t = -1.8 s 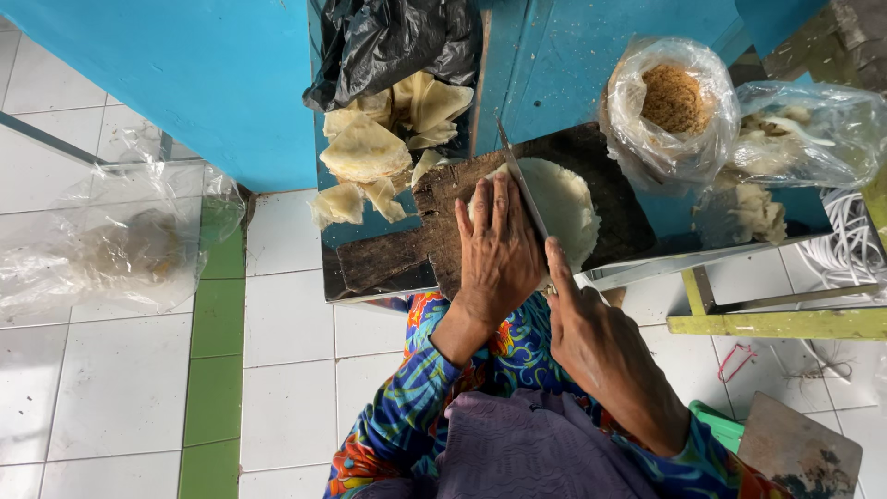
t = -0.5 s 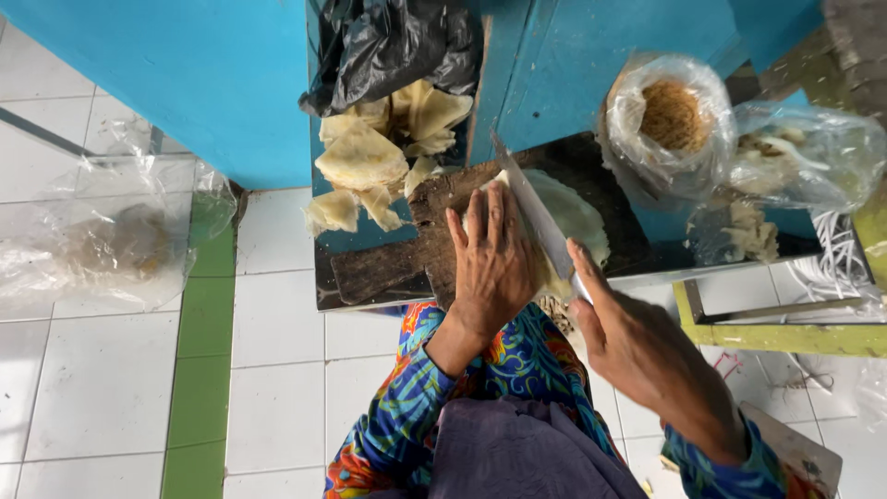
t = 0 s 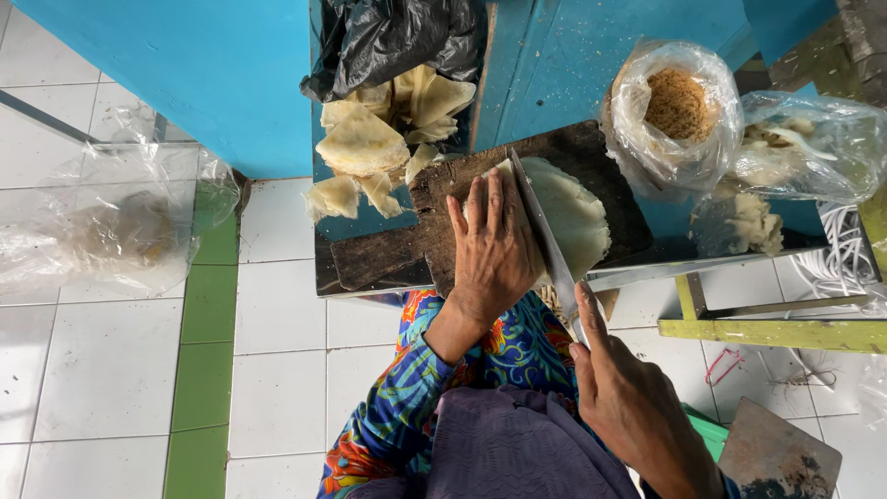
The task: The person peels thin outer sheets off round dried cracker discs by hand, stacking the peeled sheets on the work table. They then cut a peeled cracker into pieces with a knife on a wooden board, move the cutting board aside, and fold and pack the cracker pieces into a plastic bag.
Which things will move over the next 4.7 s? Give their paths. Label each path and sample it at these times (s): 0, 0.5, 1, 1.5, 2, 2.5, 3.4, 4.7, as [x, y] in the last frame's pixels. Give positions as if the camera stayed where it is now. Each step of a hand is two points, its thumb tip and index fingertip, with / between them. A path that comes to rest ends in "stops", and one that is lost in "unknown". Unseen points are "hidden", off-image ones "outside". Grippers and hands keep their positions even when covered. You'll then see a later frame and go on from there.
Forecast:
large kitchen knife: [550, 249] [534, 225] [531, 217] [530, 221] [536, 235] [536, 230] [527, 210] [533, 219]
stack of pale cracker sheets: [557, 219] [550, 212] [549, 209] [546, 206] [548, 209] [548, 207] [544, 205] [559, 195]
left hand: [530, 233]/[505, 178] [534, 232]/[501, 173] [534, 229]/[498, 171] [525, 222]/[496, 166] [532, 226]/[494, 167] [535, 230]/[498, 172] [519, 219]/[466, 158] [449, 191]/[434, 173]
right hand: [571, 353]/[587, 276] [547, 318]/[556, 255] [551, 318]/[557, 256] [553, 326]/[561, 265] [552, 332]/[563, 265] [551, 330]/[561, 260] [556, 319]/[560, 250] [560, 304]/[565, 237]

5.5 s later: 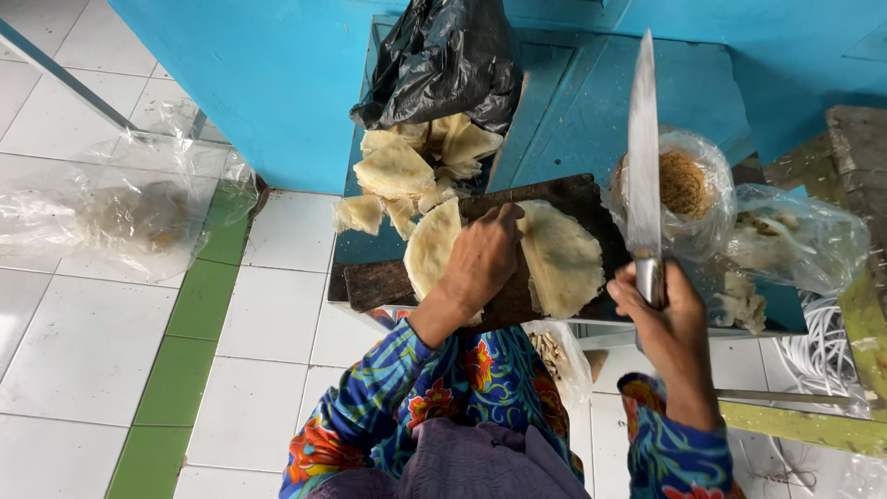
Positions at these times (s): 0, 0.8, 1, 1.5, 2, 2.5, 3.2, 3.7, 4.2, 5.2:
large kitchen knife: [644, 187] [584, 176] [601, 181] [626, 166] [578, 185] [617, 196] [532, 123] [480, 145] [505, 145] [534, 126]
half-round cracker stack: [432, 249] [432, 249] [432, 249] [449, 274] [449, 283] [517, 294] [585, 278] hidden hidden hidden
left hand: [517, 233]/[519, 216] [524, 215]/[529, 197] [504, 210]/[496, 193] [465, 251]/[431, 228] [470, 248]/[443, 218] [512, 228]/[492, 193] [573, 302]/[552, 282] [567, 297]/[553, 284] [545, 259]/[535, 262] [585, 236]/[540, 222]
right hand: [614, 287]/[624, 273] [576, 264]/[590, 258] [591, 266]/[604, 253] [585, 278]/[601, 271] [553, 292]/[565, 280] [560, 301]/[569, 277] [582, 215]/[569, 191] [549, 208]/[530, 188] [551, 215]/[551, 199] [552, 203]/[548, 188]

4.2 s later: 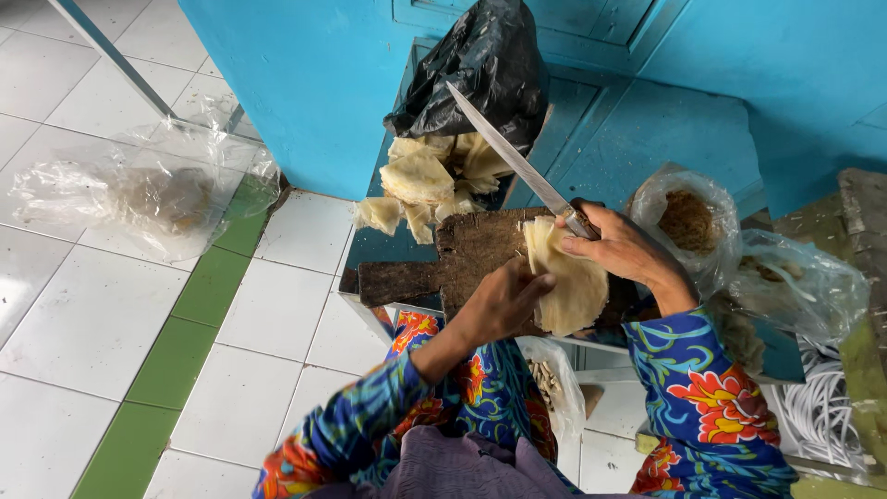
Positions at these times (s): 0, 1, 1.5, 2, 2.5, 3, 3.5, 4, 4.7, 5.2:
large kitchen knife: [524, 169] [554, 154] [607, 169] [620, 193] [574, 277] [546, 289] [539, 292] [535, 277] [529, 260] [533, 276]
stack of pale cracker sheets: [568, 280] [573, 277] [537, 283] [525, 284] [534, 273] [534, 269] [541, 271] [548, 267] [549, 258] [552, 258]
left hand: [550, 281]/[540, 284] [592, 265]/[550, 247] [549, 280]/[559, 268] [529, 282]/[580, 247] [520, 280]/[521, 232] [529, 289]/[511, 235] [527, 288]/[519, 236] [526, 275]/[512, 257] [525, 278]/[513, 259] [525, 281]/[512, 264]
right hand: [560, 241]/[563, 225] [563, 229]/[561, 214] [586, 255]/[576, 235] [591, 270]/[585, 249] [569, 349]/[580, 354] [544, 366]/[571, 303] [535, 370]/[556, 303] [534, 369]/[551, 303] [533, 346]/[548, 284] [539, 365]/[552, 297]

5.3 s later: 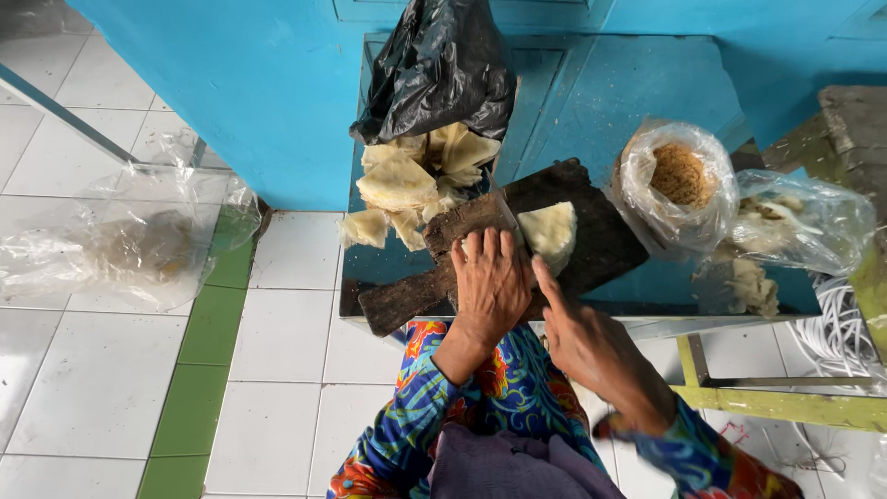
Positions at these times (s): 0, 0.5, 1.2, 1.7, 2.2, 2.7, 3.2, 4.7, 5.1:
large kitchen knife: [521, 236] [523, 245] [554, 303] [633, 358] [647, 67] [594, 115] [614, 95] stops
black plastic bag: [438, 75] [438, 75] [438, 75] [438, 75] [438, 75] [438, 75] [434, 67] [412, 84] [424, 98]
stack of pale cracker sheets: [549, 234] [553, 242] [553, 242] [553, 242] [553, 242] [553, 242] [554, 252] [463, 91] [416, 130]
cracker wedge stack: hidden hidden [520, 260] [516, 261] [516, 268] [481, 157] [483, 157] hidden hidden
left hand: [526, 259]/[509, 242] [522, 252]/[504, 236] [517, 255]/[500, 243] [518, 269]/[500, 234] [531, 300]/[498, 240] [499, 134]/[459, 122] [458, 131]/[455, 99] [466, 213]/[457, 175] [478, 243]/[482, 205]
right hand: [546, 318]/[544, 253] [550, 321]/[548, 258] [569, 384]/[570, 301] [684, 436]/[678, 361] [610, 80]/[657, 49] [571, 86]/[604, 58] [563, 269]/[548, 224] [458, 80]/[461, 65] [420, 130]/[418, 83]

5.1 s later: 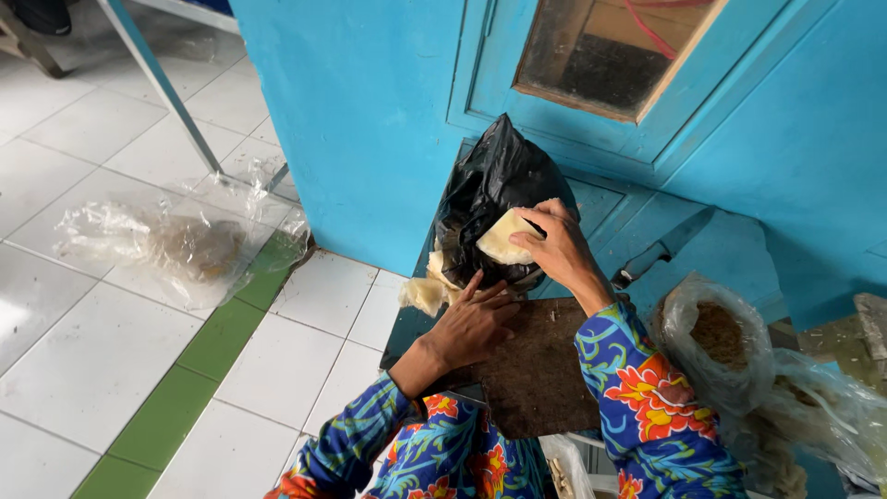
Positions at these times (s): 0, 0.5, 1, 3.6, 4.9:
dark wooden cutting board: [543, 366] [543, 366] [543, 366] [613, 145] [603, 172]
stack of pale cracker sheets: [510, 236] [536, 228] [506, 380] [599, 324] [518, 355]
left hand: [510, 338]/[522, 304] [497, 275]/[504, 266] [459, 285]/[497, 267] [526, 135]/[542, 117] [516, 361]/[509, 333]
right hand: [492, 227]/[502, 189] [538, 220]/[540, 192] [501, 383]/[504, 365] [594, 353]/[598, 327] [672, 389]/[664, 380]

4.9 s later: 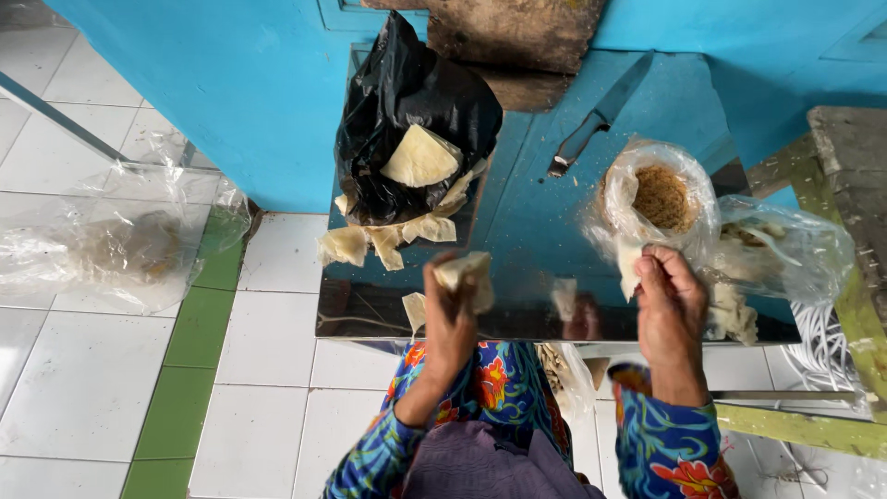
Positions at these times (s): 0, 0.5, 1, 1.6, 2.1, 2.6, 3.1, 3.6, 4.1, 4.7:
stack of pale cracker sheets: [464, 277] [439, 278] stops
thin translucent cracker sheet: [631, 263] [526, 298] [528, 307] [540, 306] [537, 301] [540, 307] [539, 307] [542, 306] [527, 307] [542, 306]
left hand: [472, 279]/[460, 252] [511, 343]/[517, 317] [507, 352]/[517, 319] [520, 351]/[529, 319] [524, 350]/[531, 321] [521, 350]/[529, 321] [519, 348]/[525, 324] [512, 321]/[508, 310] [509, 322]/[505, 310] [521, 317]/[520, 312]
right hand: [631, 262]/[622, 256] [657, 346]/[641, 311] [688, 356]/[697, 316] [564, 326]/[542, 284] [566, 318]/[549, 294] [627, 256]/[630, 227] [672, 241]/[684, 212] [671, 233]/[667, 210] [541, 308]/[538, 283] [573, 315]/[574, 274]

